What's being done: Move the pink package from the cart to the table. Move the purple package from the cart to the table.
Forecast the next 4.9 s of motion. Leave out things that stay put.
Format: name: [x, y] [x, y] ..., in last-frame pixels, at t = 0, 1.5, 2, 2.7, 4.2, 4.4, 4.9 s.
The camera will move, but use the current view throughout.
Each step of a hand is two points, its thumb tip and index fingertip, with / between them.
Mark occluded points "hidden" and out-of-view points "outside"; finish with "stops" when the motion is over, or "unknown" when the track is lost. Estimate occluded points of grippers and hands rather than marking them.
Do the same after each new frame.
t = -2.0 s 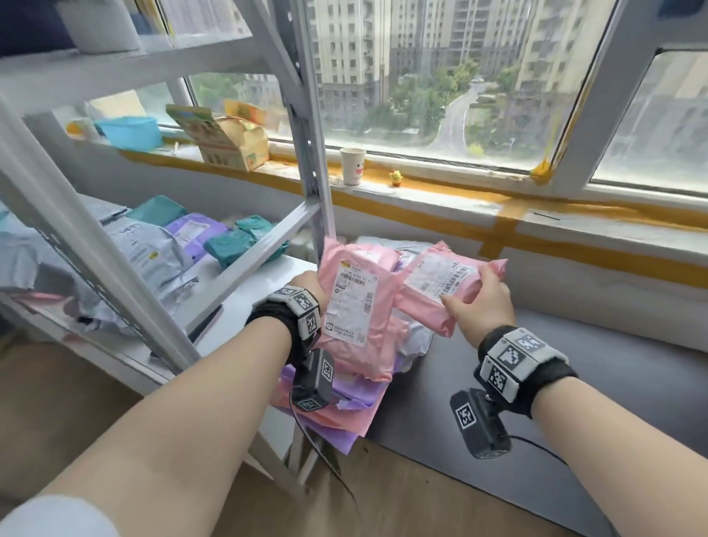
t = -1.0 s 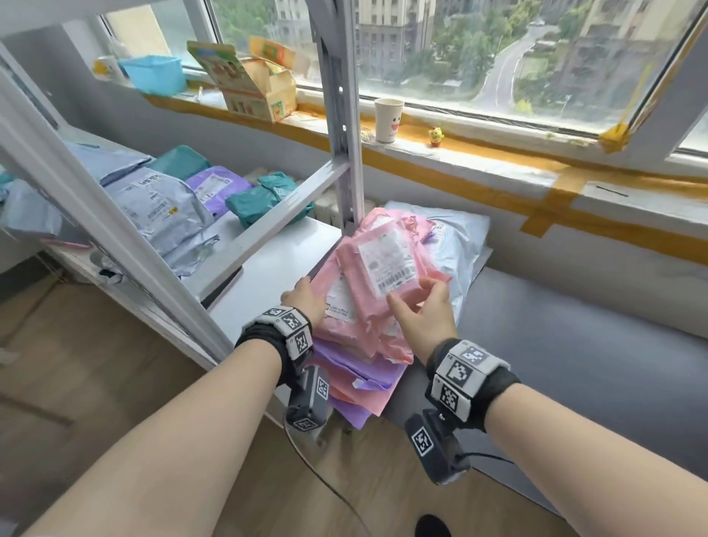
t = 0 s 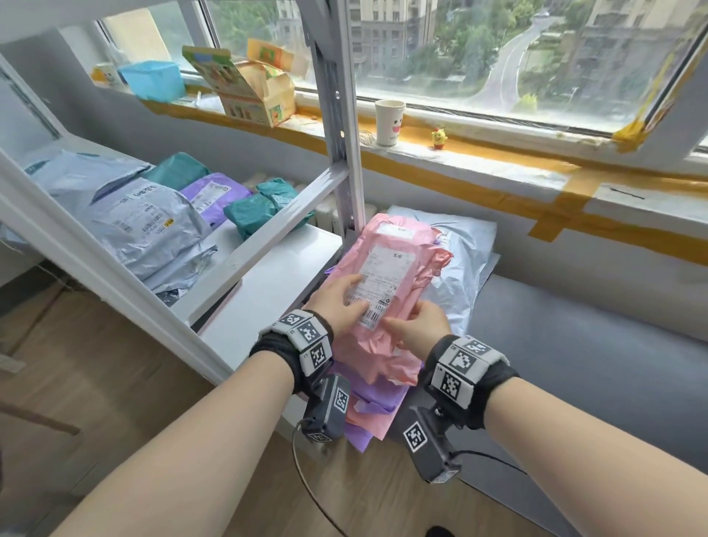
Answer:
small pink mailer bag: [385, 282] [392, 236] [398, 266] stops
left hand: [365, 302]/[359, 273] [393, 253]/[397, 248] [508, 261]/[514, 248] outside outside outside outside
right hand: [380, 322]/[389, 317] [428, 265]/[438, 254] [549, 288]/[562, 285] unknown

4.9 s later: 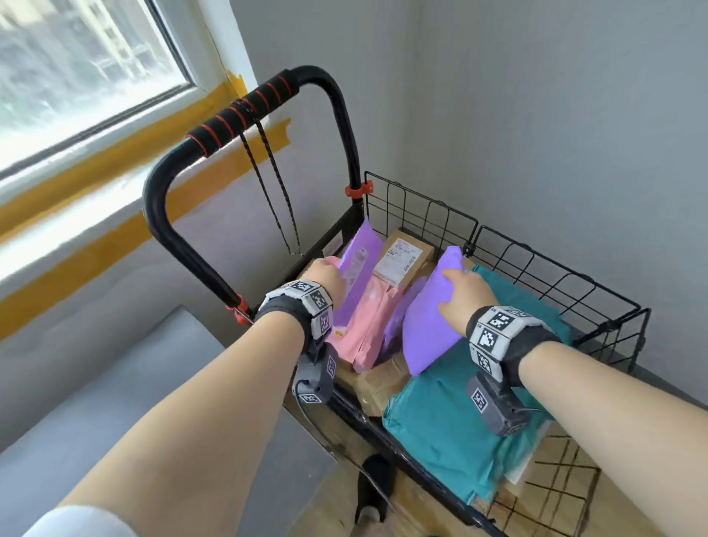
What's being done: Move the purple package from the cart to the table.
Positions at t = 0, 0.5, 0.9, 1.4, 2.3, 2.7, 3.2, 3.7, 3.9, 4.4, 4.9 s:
flat purple mailer bag: [356, 269] [249, 359] outside hidden hidden hidden hidden hidden hidden hidden hidden
wrinkled purple mailer bag: [433, 314] [366, 355] outside hidden outside outside hidden hidden outside outside outside
left hand: [334, 275]/[330, 286] [226, 381]/[205, 347] outside unknown
right hand: [446, 301]/[444, 271] [385, 337]/[374, 283] outside/[56, 485] outside outside outside unknown

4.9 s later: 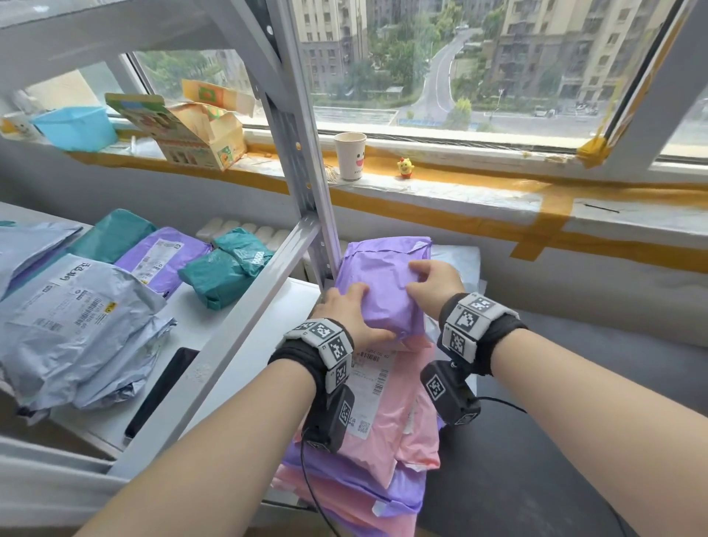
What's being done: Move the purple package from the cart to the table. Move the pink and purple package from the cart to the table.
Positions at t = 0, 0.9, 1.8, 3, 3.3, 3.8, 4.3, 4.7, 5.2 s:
wrinkled purple mailer bag: [384, 283] [390, 246] [385, 290] [367, 261] stops
left hand: [397, 335]/[366, 291] [342, 276]/[354, 280] [374, 320]/[370, 293] [589, 339]/[583, 292] outside unknown
right hand: [413, 284]/[410, 262] [411, 260]/[428, 221] [393, 333]/[408, 299] [664, 371]/[699, 336] outside unknown

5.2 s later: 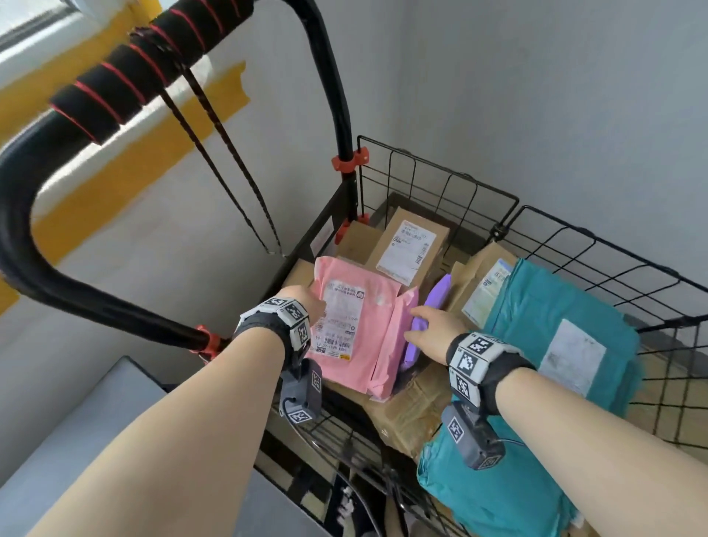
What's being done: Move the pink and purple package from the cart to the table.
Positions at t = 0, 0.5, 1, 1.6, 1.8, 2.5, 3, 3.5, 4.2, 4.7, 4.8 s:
flat pink mailer bag: [350, 322] [350, 307] [305, 319] outside hidden hidden hidden hidden outside outside outside
purple mailer bag with large label: [428, 316] [430, 312] [413, 252] outside hidden hidden hidden hidden outside outside outside
left hand: [321, 301]/[312, 313] [321, 281]/[320, 305] [260, 308]/[268, 321] outside unknown
right hand: [406, 332]/[411, 310] [415, 312]/[424, 313] [414, 311]/[417, 290] outside outside unknown

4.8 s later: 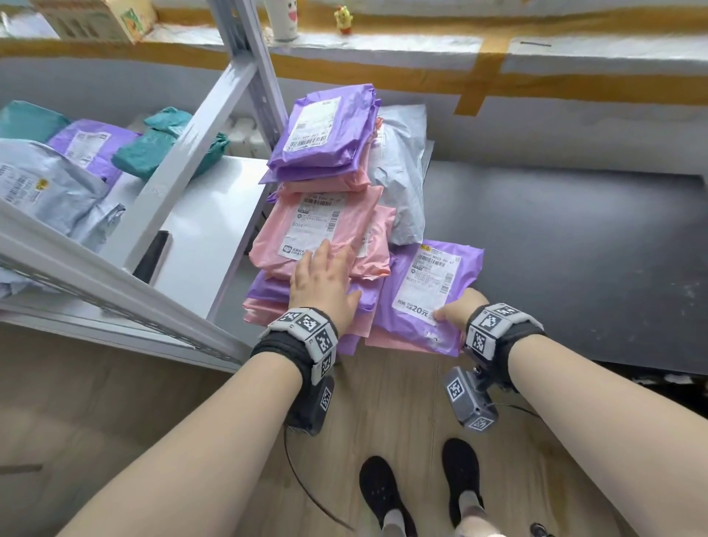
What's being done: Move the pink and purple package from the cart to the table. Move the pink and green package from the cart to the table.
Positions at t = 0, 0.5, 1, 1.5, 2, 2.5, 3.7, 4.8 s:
flat pink mailer bag: [389, 340] [403, 348] [394, 340] [392, 341] [426, 329] stops
left hand: [358, 285]/[342, 239] [339, 290]/[275, 312] [351, 283]/[315, 297] [347, 294]/[305, 300] [352, 312]/[305, 309] [495, 336]/[450, 308] outside outside
right hand: [433, 317]/[448, 309] [455, 315]/[463, 291] [456, 306]/[447, 283] [443, 303]/[457, 288] [462, 312]/[476, 289] [592, 345]/[602, 313] outside outside

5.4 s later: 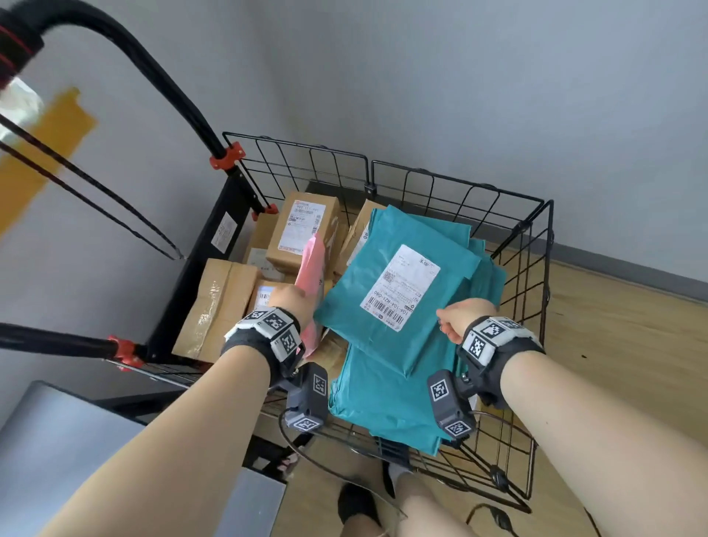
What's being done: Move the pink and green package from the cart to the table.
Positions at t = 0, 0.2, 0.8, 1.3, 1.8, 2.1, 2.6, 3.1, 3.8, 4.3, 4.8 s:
puffy pink mailer bag: [311, 286] [311, 295] [282, 320] [188, 356] outside outside hidden hidden hidden hidden outside
teal green mailer bag: [398, 288] [399, 288] [402, 290] [338, 283] [41, 519] outside hidden hidden outside outside hidden
left hand: [305, 294]/[298, 298] [301, 302]/[298, 303] [266, 331]/[273, 322] [169, 429]/[158, 361] outside outside unknown
right hand: [438, 315]/[445, 320] [436, 316]/[438, 315] [401, 325]/[418, 350] [356, 316]/[364, 317] [103, 510]/[97, 512] outside unknown

